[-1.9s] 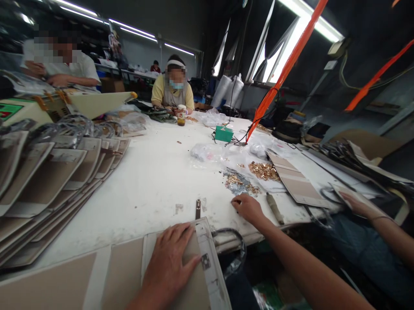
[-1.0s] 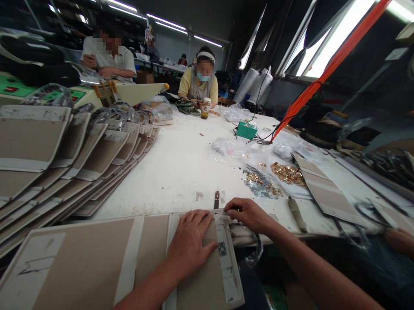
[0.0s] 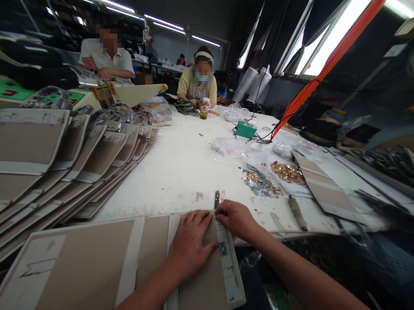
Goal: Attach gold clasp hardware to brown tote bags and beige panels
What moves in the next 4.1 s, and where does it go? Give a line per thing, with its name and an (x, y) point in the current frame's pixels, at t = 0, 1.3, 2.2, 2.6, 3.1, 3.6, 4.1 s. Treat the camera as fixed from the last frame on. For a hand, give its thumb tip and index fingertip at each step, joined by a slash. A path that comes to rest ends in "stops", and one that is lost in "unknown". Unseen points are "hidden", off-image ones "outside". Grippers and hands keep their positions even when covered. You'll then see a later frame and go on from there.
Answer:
brown tote bag panel with beige backing and handles: (129, 263) (129, 263) (129, 263) (129, 263) (129, 263) (136, 281) (136, 277)
hand tool with tape-wrapped handle: (297, 213) (247, 203) (212, 205) (224, 205) (243, 201) (228, 206) (248, 221)
left hand: (215, 242)/(215, 215) (216, 242)/(216, 216) (217, 245)/(214, 217) (217, 247)/(214, 217) (217, 246)/(215, 216) (219, 271)/(221, 231) outside/(228, 254)
right hand: (219, 215)/(216, 217) (250, 181)/(249, 194) (202, 201)/(212, 213) (215, 198)/(221, 212) (225, 198)/(228, 212) (214, 199)/(221, 211) (243, 196)/(241, 206)

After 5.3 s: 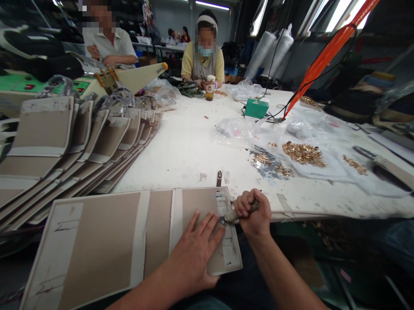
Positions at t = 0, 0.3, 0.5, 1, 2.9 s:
brown tote bag panel with beige backing and handles: (141, 239) (141, 239) (141, 239) (141, 239) (79, 276)
hand tool with tape-wrapped handle: (239, 212) (233, 210) (238, 209) (211, 214) (209, 242)
right hand: (255, 189)/(251, 204) (226, 195)/(230, 213) (224, 195)/(230, 214) (197, 208)/(209, 220) (178, 242)/(168, 200)

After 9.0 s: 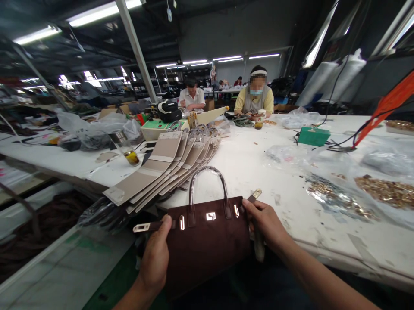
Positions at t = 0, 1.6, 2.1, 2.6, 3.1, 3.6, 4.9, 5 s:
brown tote bag panel with beige backing and handles: (207, 241) hidden hidden (370, 243) (301, 235) (294, 221) (285, 235) (288, 236)
hand tool with tape-wrapped handle: (257, 239) hidden hidden hidden hidden (297, 206) (258, 211) (262, 209)

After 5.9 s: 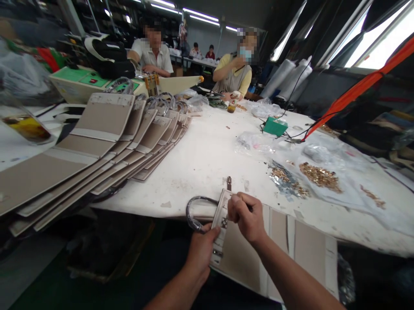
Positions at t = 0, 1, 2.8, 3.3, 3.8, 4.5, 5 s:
brown tote bag panel with beige backing and handles: (275, 254) (264, 239) (264, 239) (264, 239) (264, 239) (264, 239) (251, 252)
hand tool with tape-wrapped handle: (242, 210) (236, 198) (293, 192) (297, 196) (297, 194) (244, 200) (250, 224)
small metal backing plate: hidden hidden hidden (287, 195) (283, 194) (228, 198) (230, 202)
right hand: (233, 196)/(236, 218) (235, 196)/(234, 198) (287, 192)/(284, 189) (289, 195)/(289, 194) (285, 192)/(287, 199) (234, 197)/(236, 206) (231, 202)/(236, 210)

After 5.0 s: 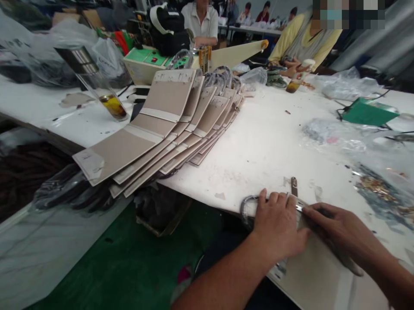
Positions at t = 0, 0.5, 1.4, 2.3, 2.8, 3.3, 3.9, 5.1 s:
brown tote bag panel with beige backing and handles: (323, 276) (327, 277) (346, 280) (344, 279) (346, 279) (348, 278) (359, 281) hidden
hand tool with tape-wrapped handle: (336, 246) (333, 232) (326, 208) (328, 206) (318, 204) (317, 204) (388, 211) (349, 182)
small metal backing plate: (299, 208) (301, 206) (305, 203) (309, 204) (307, 201) (303, 198) stops
left hand: (315, 228)/(297, 198) (312, 226)/(295, 197) (298, 206)/(303, 194) (300, 199)/(303, 198) (300, 200)/(303, 198) (301, 197)/(294, 195) (304, 196)/(294, 191) unknown

